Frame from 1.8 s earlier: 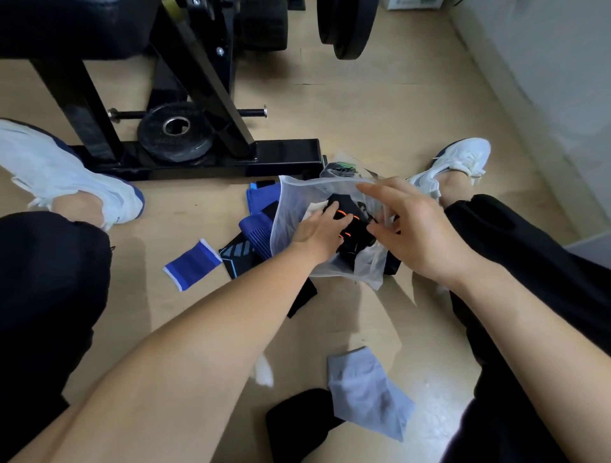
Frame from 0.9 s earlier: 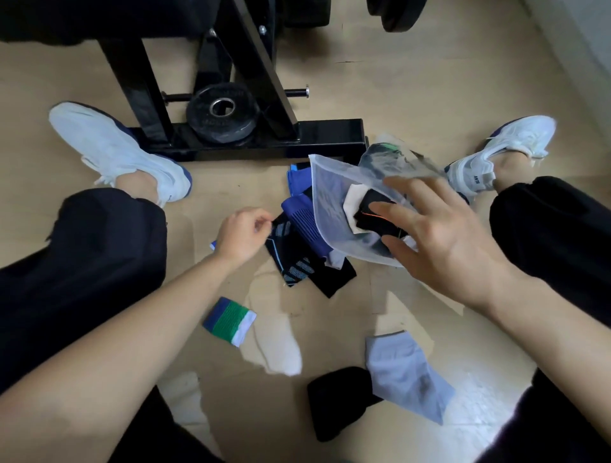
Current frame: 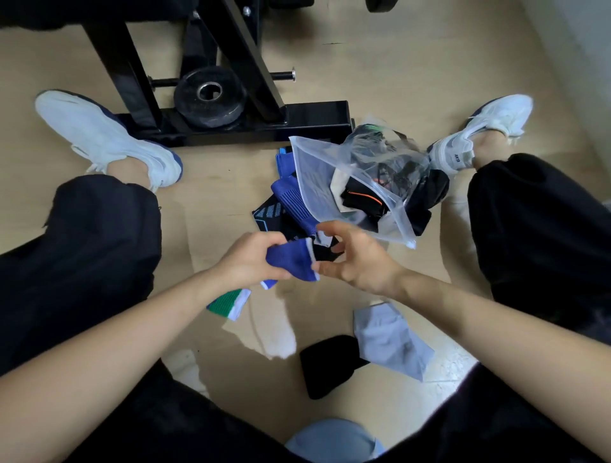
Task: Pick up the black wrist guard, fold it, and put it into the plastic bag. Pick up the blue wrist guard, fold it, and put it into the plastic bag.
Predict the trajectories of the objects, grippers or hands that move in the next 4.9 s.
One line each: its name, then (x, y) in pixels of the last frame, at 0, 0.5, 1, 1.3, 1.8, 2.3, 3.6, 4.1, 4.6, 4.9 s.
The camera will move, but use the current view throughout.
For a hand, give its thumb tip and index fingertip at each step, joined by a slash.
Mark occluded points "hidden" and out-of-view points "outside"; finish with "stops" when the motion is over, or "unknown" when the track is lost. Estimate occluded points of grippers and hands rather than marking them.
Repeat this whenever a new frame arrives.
blue wrist guard with white edges: (291, 260) (323, 291) (319, 276) (311, 266) (322, 267) (313, 230) (364, 179) (361, 186) stops
green, blue and white wrist guard: (228, 303) (228, 303) (228, 303) (228, 303) (228, 303) (228, 303) hidden (229, 305) (265, 305) (309, 275)
left hand: (286, 278)/(278, 262) (305, 284)/(296, 284) (313, 265)/(310, 261) (325, 266)/(315, 256) (310, 253)/(315, 243) (306, 218)/(309, 211) (363, 207)/(363, 193) (239, 301)/(247, 279) (275, 299)/(262, 291) (299, 268)/(301, 258)
right hand: (313, 265)/(315, 228) (335, 274)/(342, 273) (325, 272)/(325, 267) (316, 280)/(313, 267) (339, 260)/(340, 250) (379, 207)/(371, 182) (389, 212)/(383, 176) (345, 241)/(338, 223) (319, 292)/(312, 270) (317, 278)/(318, 260)

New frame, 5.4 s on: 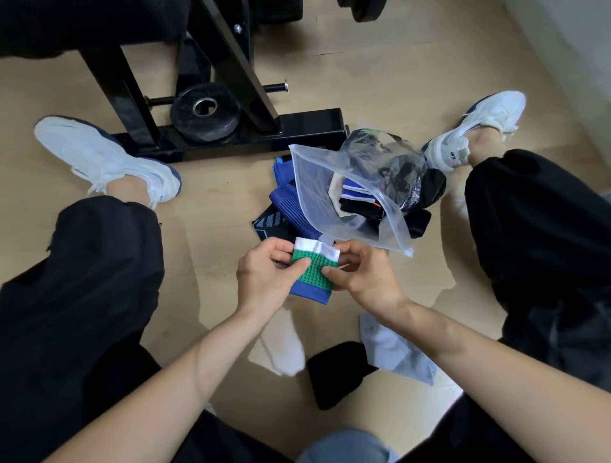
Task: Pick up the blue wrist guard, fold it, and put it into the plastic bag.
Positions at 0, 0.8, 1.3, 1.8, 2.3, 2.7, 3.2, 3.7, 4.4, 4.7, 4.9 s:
clear plastic zip bag: (360, 188) (360, 188) (360, 188) (352, 177) (354, 185) (362, 183) (359, 184) (359, 189) stops
green, blue and white wrist guard: (313, 270) (321, 262) (325, 248) (319, 248) (345, 202) (368, 180) (373, 183) (366, 188) stops
blue support sleeve with black strap: (291, 208) (291, 208) (291, 208) (291, 208) (291, 208) (291, 208) (291, 208) (291, 208) (291, 216) (292, 222) (302, 243)
left hand: (307, 260)/(295, 252) (324, 274)/(330, 254) (325, 266)/(333, 244) (314, 261)/(322, 245) (342, 218)/(348, 202) (373, 198)/(372, 179) (384, 198)/(383, 181) (292, 234)/(291, 217) (310, 251)/(305, 225) (304, 248)/(301, 242) (299, 264)/(295, 261)
right hand: (324, 270)/(329, 256) (331, 256)/(327, 251) (343, 242)/(338, 230) (361, 220)/(360, 198) (385, 193)/(373, 154) (395, 188)/(386, 147) (388, 203)/(376, 164) (343, 257)/(332, 242) (338, 291)/(330, 277) (345, 288)/(338, 276) (336, 287)/(328, 263)

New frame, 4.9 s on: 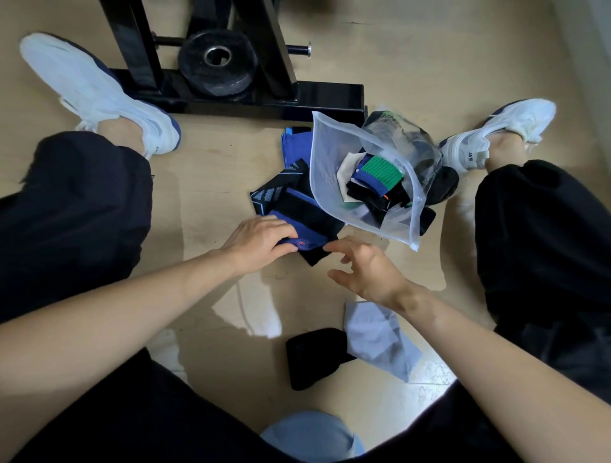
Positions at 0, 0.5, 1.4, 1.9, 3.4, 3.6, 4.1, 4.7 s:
blue support sleeve with black strap: (305, 221) (301, 305) (315, 276) (278, 268) (309, 267) (306, 272) (311, 288) (322, 259)
left hand: (294, 243)/(290, 239) (301, 263)/(301, 252) (263, 250)/(265, 247) (225, 219)/(229, 220) (291, 246)/(290, 194) (296, 273)/(305, 227) (311, 254)/(305, 223) (300, 267)/(298, 237)
right hand: (329, 272)/(324, 246) (313, 273)/(314, 263) (349, 267)/(351, 262) (348, 273)/(348, 271) (329, 264)/(324, 253) (332, 268)/(324, 255) (324, 262)/(321, 243) (351, 229)/(354, 217)

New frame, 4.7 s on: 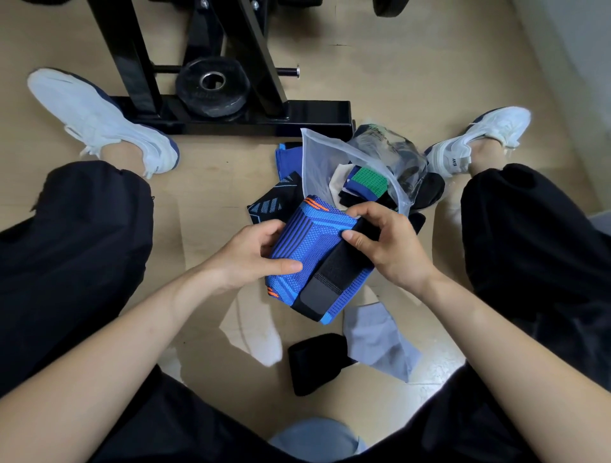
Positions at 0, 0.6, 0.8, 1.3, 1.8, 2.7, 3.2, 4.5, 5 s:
clear plastic zip bag: (364, 174) (364, 174) (364, 174) (364, 174) (364, 174) (364, 174) (364, 174) (382, 162) (377, 169)
blue support sleeve with black strap: (318, 261) (311, 271) (300, 274) (308, 264) (318, 263) (316, 262) (321, 262) (379, 153) (382, 174)
left hand: (299, 271)/(295, 244) (308, 238)/(305, 231) (295, 233)/(293, 234) (304, 251)/(304, 222) (318, 269)/(329, 245) (319, 285)/(322, 226) (317, 283)/(332, 239) (377, 183)/(379, 151) (388, 202)/(387, 169)
right hand: (344, 233)/(346, 222) (338, 244)/(338, 231) (329, 257)/(321, 228) (331, 254)/(331, 227) (335, 236)/(335, 228) (337, 231)/(335, 212) (346, 226)/(342, 208) (412, 179)/(412, 127) (415, 183)/(416, 130)

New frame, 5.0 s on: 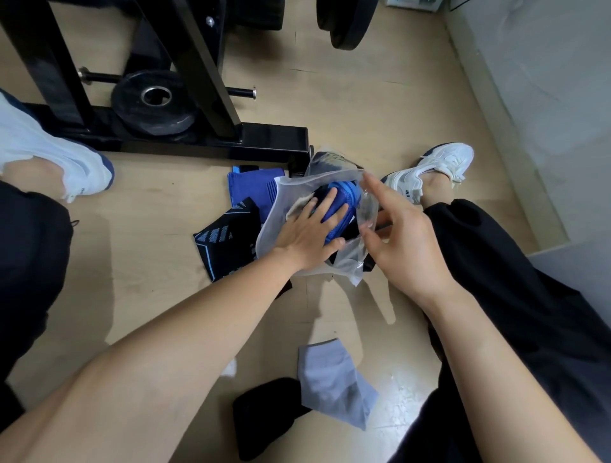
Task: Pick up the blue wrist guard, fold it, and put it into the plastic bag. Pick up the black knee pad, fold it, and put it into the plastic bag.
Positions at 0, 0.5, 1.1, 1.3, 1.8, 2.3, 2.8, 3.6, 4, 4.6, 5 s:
clear plastic zip bag: (325, 218) (323, 214) (321, 211) (319, 212) (301, 224) (309, 222) (308, 227) stops
blue support sleeve with black strap: (337, 207) (335, 205) (331, 204) (330, 203) (300, 231) stops
black knee pad with light blue pattern: (229, 241) (229, 241) (229, 241) (229, 241) (223, 245) (222, 266) (224, 325) (281, 313) (283, 305) (241, 310) (246, 319)
left hand: (343, 236)/(342, 202) (345, 226)/(335, 197) (348, 226)/(343, 201) (350, 223)/(346, 199) (243, 280)/(239, 274) (205, 301)/(214, 296) (198, 329)/(184, 331) (218, 335)/(213, 339) (191, 294)/(194, 297) (225, 304)/(226, 291) (241, 314)/(245, 295)
right hand: (368, 225)/(367, 172) (365, 224)/(362, 172) (361, 231)/(359, 179) (360, 234)/(354, 184) (331, 256)/(322, 223) (335, 267)/(328, 233) (269, 344)/(260, 300) (339, 260)/(349, 262) (354, 259)/(357, 247) (259, 317)/(258, 313) (239, 342)/(266, 313)

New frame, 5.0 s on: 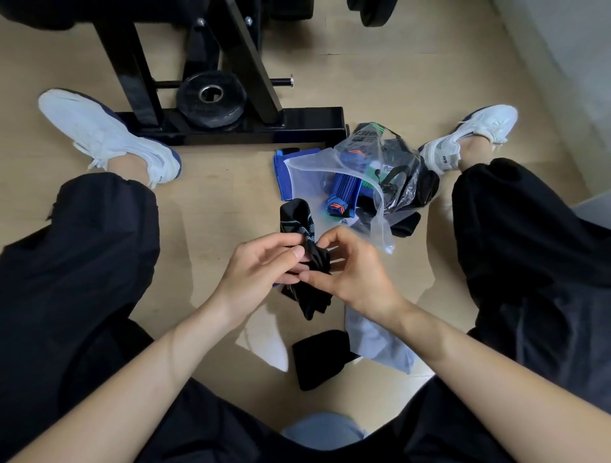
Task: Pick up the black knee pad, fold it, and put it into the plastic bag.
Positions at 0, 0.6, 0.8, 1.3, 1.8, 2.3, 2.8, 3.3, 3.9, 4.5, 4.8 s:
black knee pad with light blue pattern: (305, 256) (319, 287) (309, 285) (311, 284) (295, 274) (314, 267) (315, 250) (330, 251) (324, 245) (304, 271) (311, 273)
left hand: (301, 252)/(303, 238) (300, 275)/(291, 264) (301, 275)/(295, 268) (287, 250)/(278, 243) (289, 249)/(280, 237) (302, 280)/(314, 239) (302, 286)/(305, 241) (282, 258)/(286, 232) (308, 284)/(305, 268) (301, 261)/(297, 245) (307, 275)/(299, 231)
right hand: (300, 274)/(320, 254) (331, 266)/(332, 254) (325, 269)/(320, 243) (330, 258)/(320, 240) (326, 264)/(316, 234) (332, 254)/(332, 225) (350, 235)/(346, 213) (364, 229)/(358, 203) (360, 226)/(361, 202) (318, 277)/(313, 232) (317, 268)/(318, 246)

